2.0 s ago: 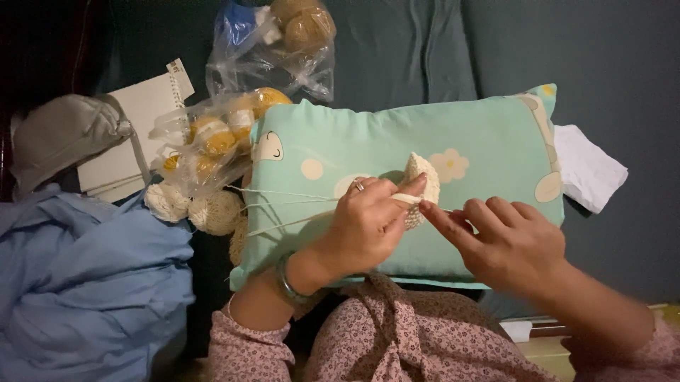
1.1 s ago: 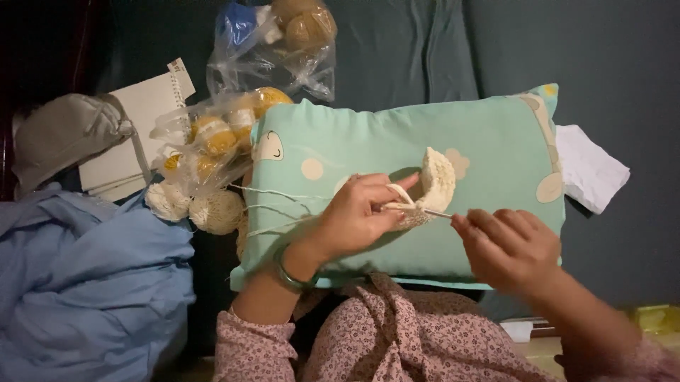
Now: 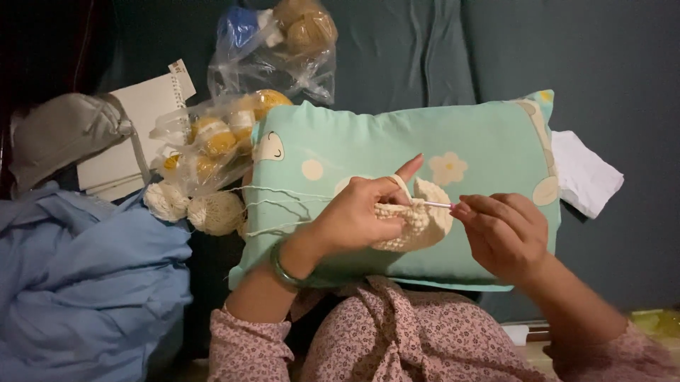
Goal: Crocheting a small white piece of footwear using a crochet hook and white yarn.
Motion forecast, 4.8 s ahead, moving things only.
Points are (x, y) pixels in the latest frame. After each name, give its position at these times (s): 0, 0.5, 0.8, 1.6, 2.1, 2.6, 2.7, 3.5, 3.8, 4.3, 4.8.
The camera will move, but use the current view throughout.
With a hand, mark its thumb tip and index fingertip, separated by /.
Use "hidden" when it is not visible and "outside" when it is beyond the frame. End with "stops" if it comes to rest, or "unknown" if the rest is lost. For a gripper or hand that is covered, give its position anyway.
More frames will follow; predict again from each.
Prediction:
white crocheted shoe piece: (419, 220) (397, 268) (398, 268) (403, 270) (408, 265) (422, 229) (422, 229) (419, 162) (419, 182) (426, 176) (418, 217)
pink-handled crochet hook: (446, 207) (456, 232) (456, 234) (454, 232) (455, 232) (434, 217) (432, 217) (422, 191) (440, 204) (437, 208) (448, 209)
white yarn strands: (284, 209) (283, 208) (283, 209) (283, 209) (282, 210) (285, 210) (285, 210) (294, 208) (286, 207) (297, 218) (288, 215)
left hand: (397, 227)/(406, 213) (377, 248)/(396, 250) (383, 247)/(407, 247) (388, 250)/(401, 250) (395, 250)/(422, 247) (407, 227)/(421, 210) (404, 225)/(424, 200) (414, 204)/(405, 156) (403, 212)/(405, 203) (417, 207)/(435, 184) (403, 229)/(399, 219)
right hand: (457, 207)/(456, 208) (468, 225)/(488, 243) (470, 238)/(476, 238) (463, 230)/(477, 239) (474, 237)/(462, 219) (469, 227)/(439, 219) (468, 229)/(436, 218) (430, 199)/(437, 188) (456, 213)/(443, 211) (444, 214)/(444, 210) (458, 211)/(456, 211)

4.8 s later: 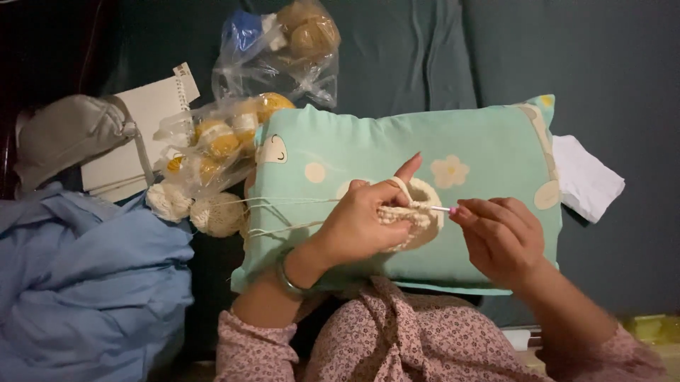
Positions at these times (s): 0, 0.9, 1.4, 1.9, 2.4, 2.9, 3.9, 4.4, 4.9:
white crocheted shoe piece: (418, 218) (406, 267) (421, 255) (428, 224) (410, 204) (412, 178) (409, 201) (399, 210) (403, 199)
pink-handled crochet hook: (447, 210) (465, 238) (451, 220) (429, 213) (455, 213) (440, 234) (432, 235) (421, 242) (415, 244)
white yarn strands: (289, 215) (280, 216) (282, 216) (288, 220) (279, 214) (294, 223) (335, 234) stops
left hand: (403, 229)/(398, 220) (395, 248)/(415, 250) (396, 242)/(420, 239) (407, 237)/(414, 229) (381, 238)/(382, 218) (402, 228)/(405, 227) (406, 164)/(417, 150) (397, 166)/(409, 141) (403, 182)/(366, 163)
right hand: (458, 212)/(455, 212) (485, 243)/(479, 235) (463, 229)/(459, 220) (456, 231)/(435, 212) (470, 221)/(459, 212) (439, 233)/(435, 223) (437, 234)/(430, 227) (435, 234)/(416, 231) (419, 237)/(408, 227)

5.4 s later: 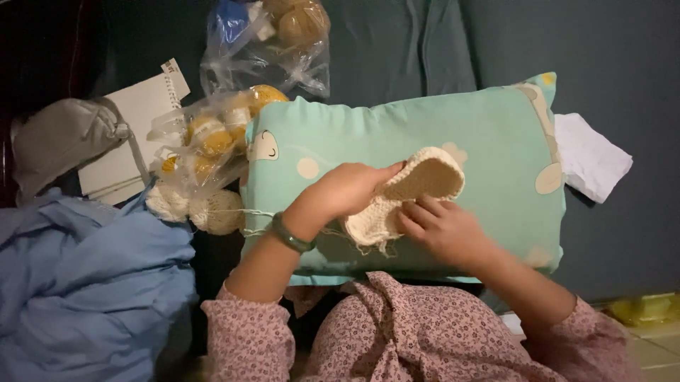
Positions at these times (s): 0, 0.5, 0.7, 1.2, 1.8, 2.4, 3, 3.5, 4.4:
white crocheted shoe piece: (405, 197) (398, 177) (391, 167) (393, 170) (393, 177) (380, 169) (372, 167) (367, 166) (375, 171)
pink-handled crochet hook: (402, 233) (386, 169) (384, 153) (381, 154) (383, 165) (384, 177) (379, 176) (375, 171) (384, 193)
left hand: (372, 188)/(403, 162) (364, 188)/(375, 167) (354, 185)/(351, 174) (340, 159)/(339, 165) (350, 174)/(351, 174) (375, 193)/(373, 164) (370, 180)/(361, 179) (363, 174)/(357, 176) (358, 204)/(353, 159)
right hand: (401, 221)/(398, 214) (391, 192)/(385, 175) (384, 168)/(380, 162) (395, 170)/(394, 161) (397, 185)/(396, 169) (394, 179)/(394, 171) (390, 176)/(393, 169) (384, 176)/(389, 168) (399, 176)/(393, 173)

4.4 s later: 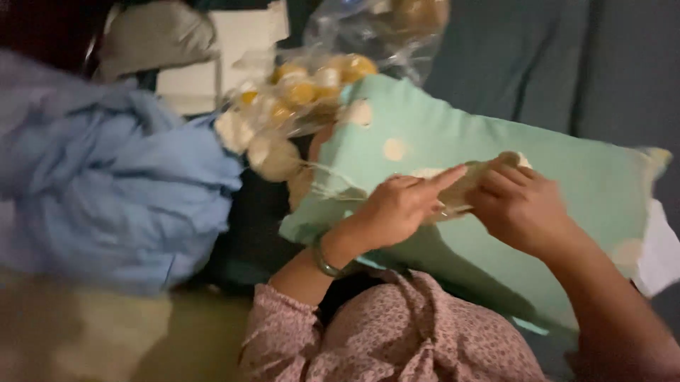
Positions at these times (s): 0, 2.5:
white yarn strands: (338, 186) (313, 289)
left hand: (435, 210)/(460, 166) (186, 225)/(182, 207)

